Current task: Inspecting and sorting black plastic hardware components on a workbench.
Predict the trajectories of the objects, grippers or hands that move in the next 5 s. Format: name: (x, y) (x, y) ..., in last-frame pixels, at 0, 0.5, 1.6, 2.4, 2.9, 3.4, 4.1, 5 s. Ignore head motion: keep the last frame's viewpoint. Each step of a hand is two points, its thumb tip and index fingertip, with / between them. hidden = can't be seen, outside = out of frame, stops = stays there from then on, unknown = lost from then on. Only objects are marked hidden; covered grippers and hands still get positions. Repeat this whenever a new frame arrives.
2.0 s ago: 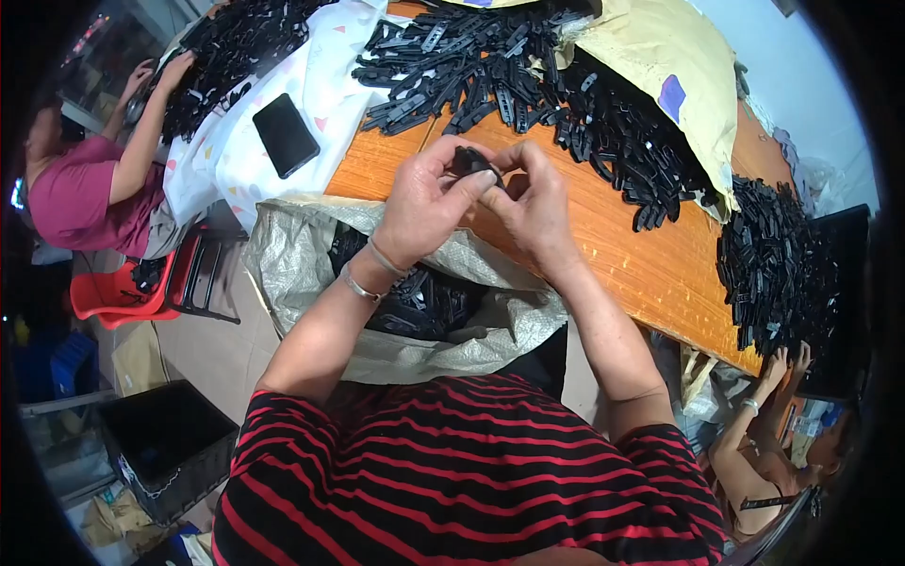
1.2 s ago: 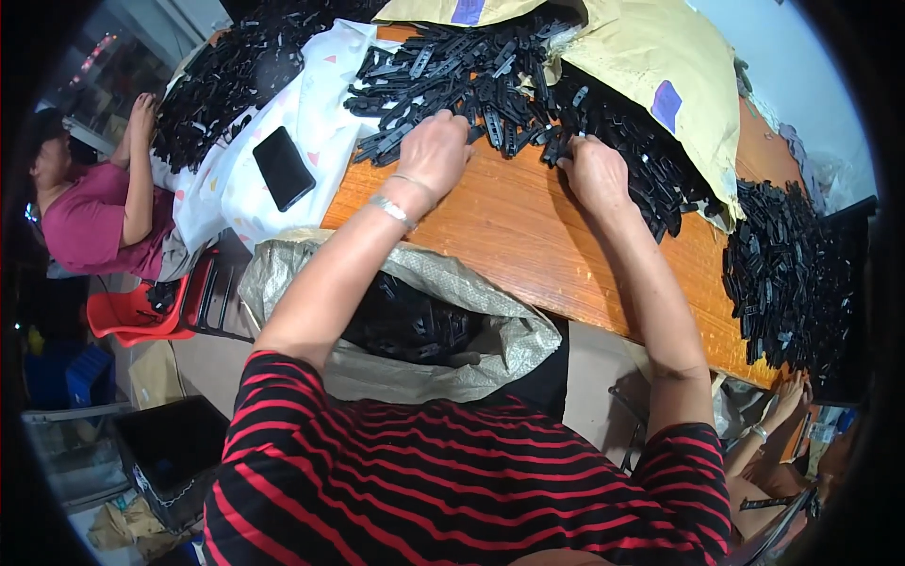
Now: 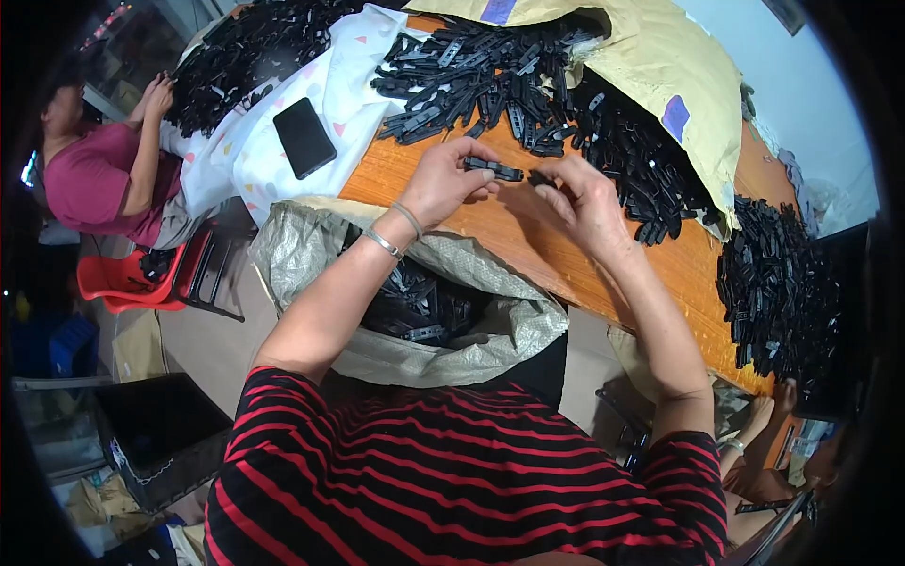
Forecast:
long black plastic strip: (492, 168) (486, 169) (433, 278) hidden hidden hidden hidden hidden
short black plastic piece: (543, 180) (513, 174) hidden hidden hidden hidden hidden hidden
long black plastic strip: hidden hidden (469, 138) (497, 160) (491, 162) (489, 159) (494, 162) (503, 171)
short black plastic piece: hidden hidden hidden (552, 155) (521, 166) (519, 169) (517, 166) (518, 177)
left hand: (491, 173)/(495, 162) (499, 176)/(502, 157) (425, 252)/(432, 242) (480, 164)/(475, 155) (495, 166)/(497, 151) (505, 178)/(499, 150) (502, 181)/(501, 146) (505, 183)/(508, 147)
right hand: (545, 194)/(538, 174) (513, 180)/(510, 160) (503, 229)/(509, 219) (552, 162)/(559, 152) (519, 174)/(525, 154) (518, 175)/(522, 158) (511, 185)/(519, 147) (511, 197)/(529, 177)

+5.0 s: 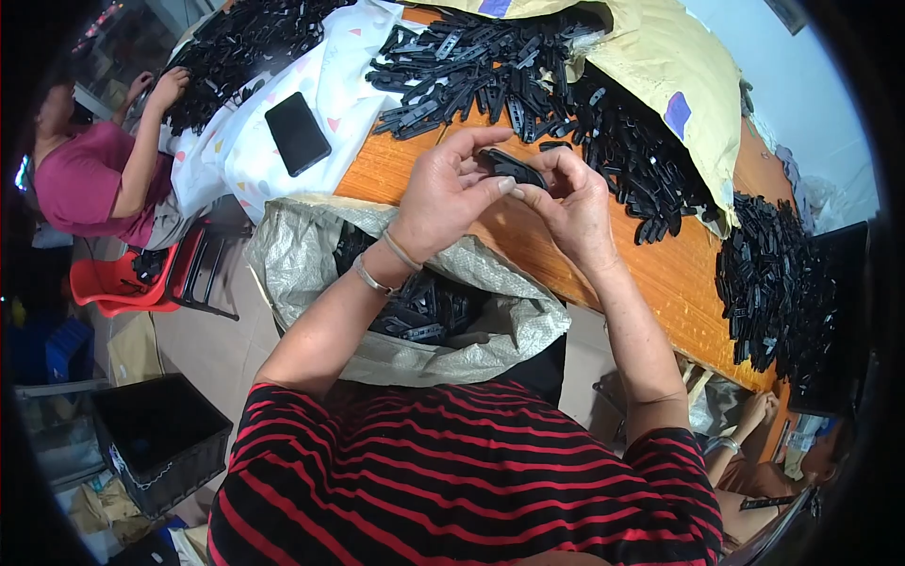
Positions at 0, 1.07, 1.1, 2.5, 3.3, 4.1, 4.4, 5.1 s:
long black plastic strip: hidden (426, 122) (425, 121) (480, 148) (475, 152) (472, 171) (478, 182) hidden
short black plastic piece: hidden (557, 164) (556, 167) (511, 145) (506, 157) (494, 179) (497, 190) hidden
left hand: (507, 179)/(511, 143) (425, 130)/(419, 116) (426, 130)/(419, 117) (492, 159)/(489, 133) (493, 166)/(486, 129) (483, 185)/(472, 128) (483, 197)/(478, 171) (413, 195)/(414, 183)
right hand: (513, 193)/(531, 172) (563, 168)/(561, 155) (564, 169)/(561, 157) (510, 153)/(512, 133) (505, 161)/(500, 138) (479, 194)/(495, 175) (486, 201)/(503, 185) (630, 198)/(622, 180)

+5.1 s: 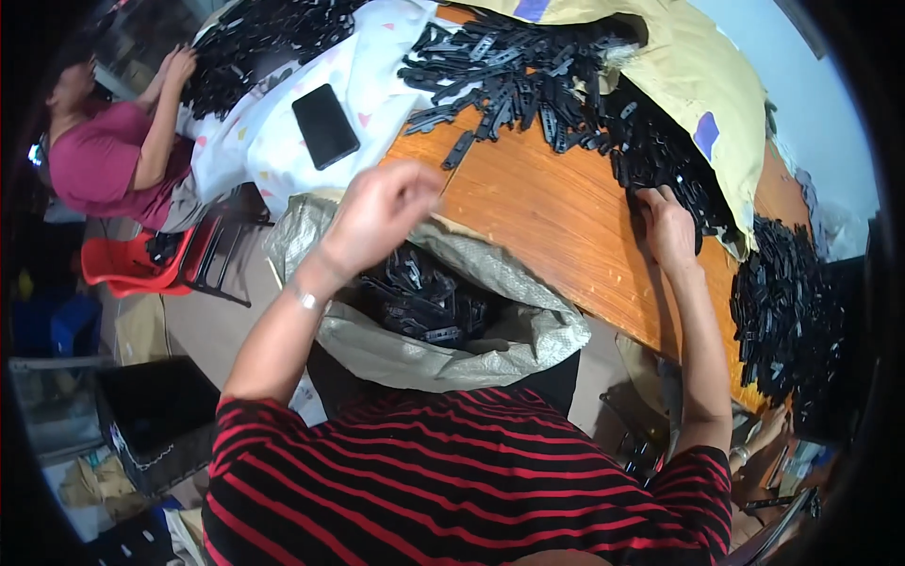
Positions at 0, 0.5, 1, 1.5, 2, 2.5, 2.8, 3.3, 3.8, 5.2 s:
long black plastic strip: (458, 150) (457, 145) (486, 153) (495, 162) (487, 180) (483, 174) (476, 178) (475, 178) hidden hidden
short black plastic piece: (639, 198) (554, 175) (552, 169) (525, 178) (524, 184) (504, 180) (497, 182) (489, 181) hidden hidden
left hand: (435, 198)/(436, 186) (452, 150)/(442, 140) (498, 161)/(485, 155) (508, 171)/(497, 149) (490, 182)/(500, 158) (490, 185)/(497, 160) (489, 193)/(492, 161) (495, 192)/(497, 165) (475, 295)/(486, 272) (526, 178)/(519, 147)
right hand: (648, 210)/(642, 192) (568, 178)/(565, 161) (562, 177)/(557, 165) (524, 187)/(530, 166) (524, 194)/(526, 175) (509, 190)/(511, 170) (504, 195)/(505, 176) (487, 203)/(502, 173) (503, 275)/(502, 237) (529, 183)/(531, 163)

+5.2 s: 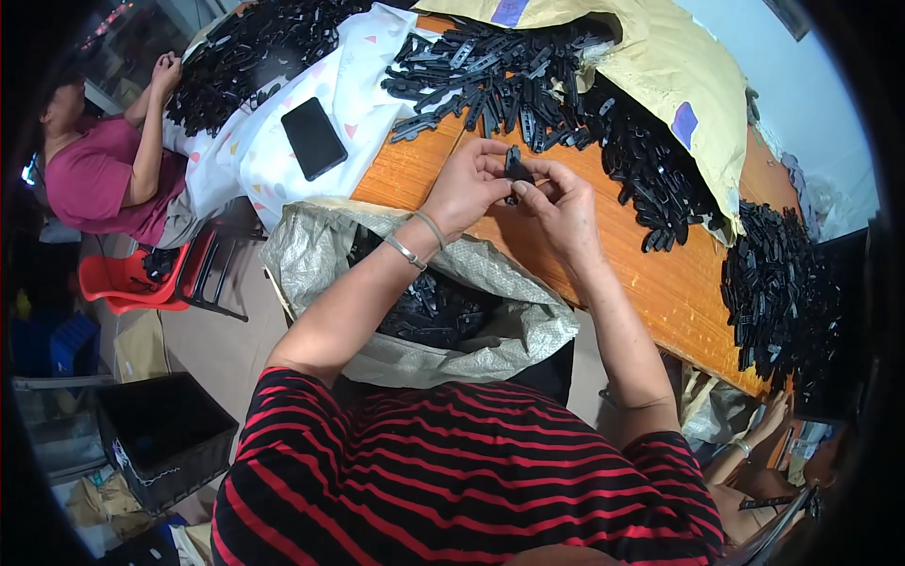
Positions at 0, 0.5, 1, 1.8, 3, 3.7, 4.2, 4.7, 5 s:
long black plastic strip: (511, 173) (502, 185) (495, 166) (490, 187) hidden hidden hidden hidden hidden
short black plastic piece: (523, 175) (520, 185) (514, 172) (504, 194) hidden hidden hidden hidden hidden
long black plastic strip: hidden hidden hidden hidden (496, 132) (494, 142) (498, 154) (492, 159) (491, 162)
short black plastic piece: hidden hidden hidden (565, 181) (568, 186) (557, 179) (517, 163) (512, 166) (508, 171)
left hand: (515, 180)/(507, 149) (497, 184)/(508, 166) (500, 179)/(503, 157) (505, 204)/(507, 183) (493, 144)/(479, 133) (499, 156)/(493, 138) (515, 174)/(515, 145) (500, 174)/(504, 157) (511, 184)/(509, 159)
right hand: (518, 184)/(520, 165) (520, 196)/(512, 173) (515, 185)/(520, 168) (488, 205)/(502, 190) (572, 188)/(582, 188) (563, 184)/(570, 173) (518, 174)/(524, 158) (515, 180)/(523, 165) (514, 183)/(521, 169)

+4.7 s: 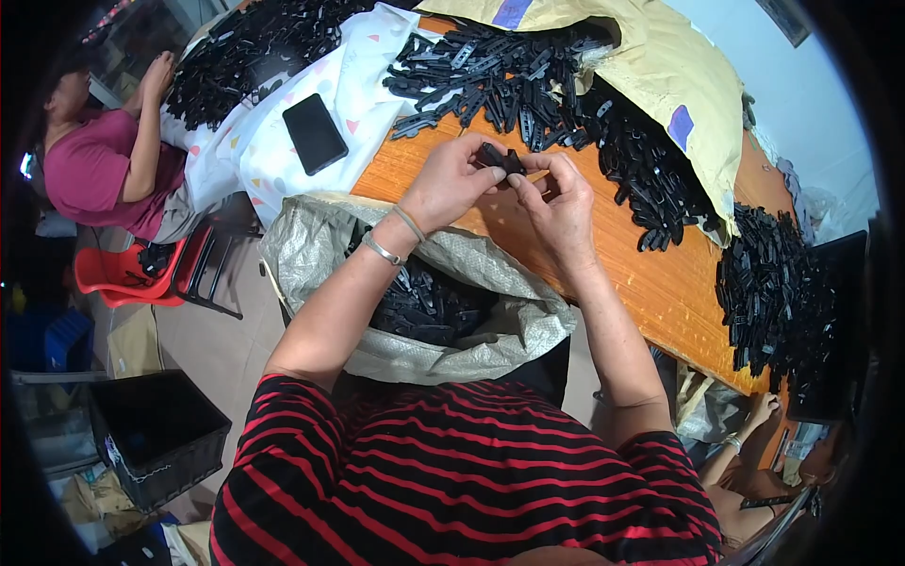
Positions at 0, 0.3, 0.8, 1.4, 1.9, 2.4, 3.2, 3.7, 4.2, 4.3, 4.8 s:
long black plastic strip: (493, 157) (493, 160) (498, 178) hidden hidden hidden hidden hidden hidden hidden hidden
short black plastic piece: (513, 164) (510, 168) (512, 184) hidden hidden hidden hidden hidden hidden hidden hidden
long black plastic strip: hidden hidden hidden hidden (541, 144) (529, 158) (509, 159) (506, 149) (492, 147) (494, 150) hidden
short black plastic piece: hidden hidden hidden hidden (558, 148) (553, 182) (530, 162) (521, 159) (504, 155) (505, 157) hidden
left hand: (500, 172)/(505, 156) (512, 181)/(510, 157) (511, 193)/(513, 170) (468, 261)/(475, 249) (532, 134)/(541, 133) (523, 169)/(525, 152) (512, 167)/(513, 155) (518, 166)/(518, 145) (513, 164)/(511, 148) (514, 166)/(511, 150) (470, 183)/(478, 169)
right hand: (515, 178)/(523, 164) (514, 181)/(521, 167) (497, 195)/(511, 168) (524, 220)/(531, 221) (561, 149)/(567, 143) (567, 187)/(568, 169) (534, 174)/(538, 162) (523, 174)/(532, 162) (503, 178)/(514, 151) (503, 177)/(514, 151) (547, 193)/(547, 178)

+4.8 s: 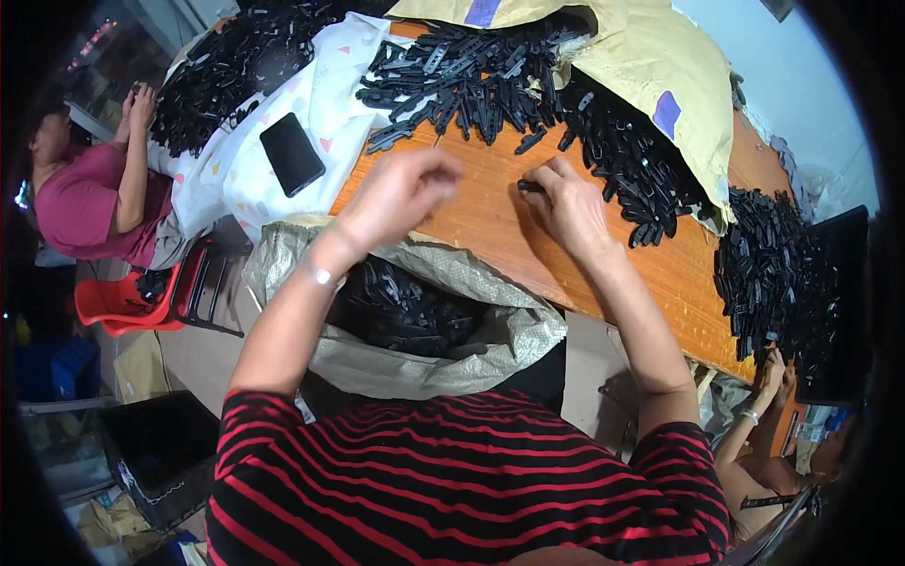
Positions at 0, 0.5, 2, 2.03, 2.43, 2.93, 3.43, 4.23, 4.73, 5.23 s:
long black plastic strip: hidden (478, 106) (483, 180) (483, 179) (441, 201) hidden hidden hidden hidden hidden
short black plastic piece: (532, 187) (536, 198) (495, 183) (494, 182) (446, 206) hidden hidden hidden hidden hidden
long black plastic strip: hidden hidden (455, 154) (455, 154) (455, 154) (460, 155) (455, 160) (467, 172) stops
short black plastic piece: hidden hidden hidden hidden hidden (565, 121) (532, 163) (536, 190) (495, 173) (488, 186)
left hand: (447, 193)/(454, 179) (469, 115)/(472, 111) (495, 190)/(491, 164) (493, 191)/(490, 164) (464, 221)/(462, 204) (446, 163)/(446, 147) (458, 164)/(448, 157) (472, 177)/(471, 162) (481, 185)/(482, 161) (486, 195)/(476, 155)
right hand: (528, 196)/(527, 181) (544, 207)/(539, 190) (497, 190)/(507, 159) (493, 193)/(503, 162) (452, 241)/(466, 216) (571, 142)/(566, 135) (535, 172)/(532, 157) (534, 192)/(549, 185) (497, 187)/(502, 174) (492, 194)/(500, 183)

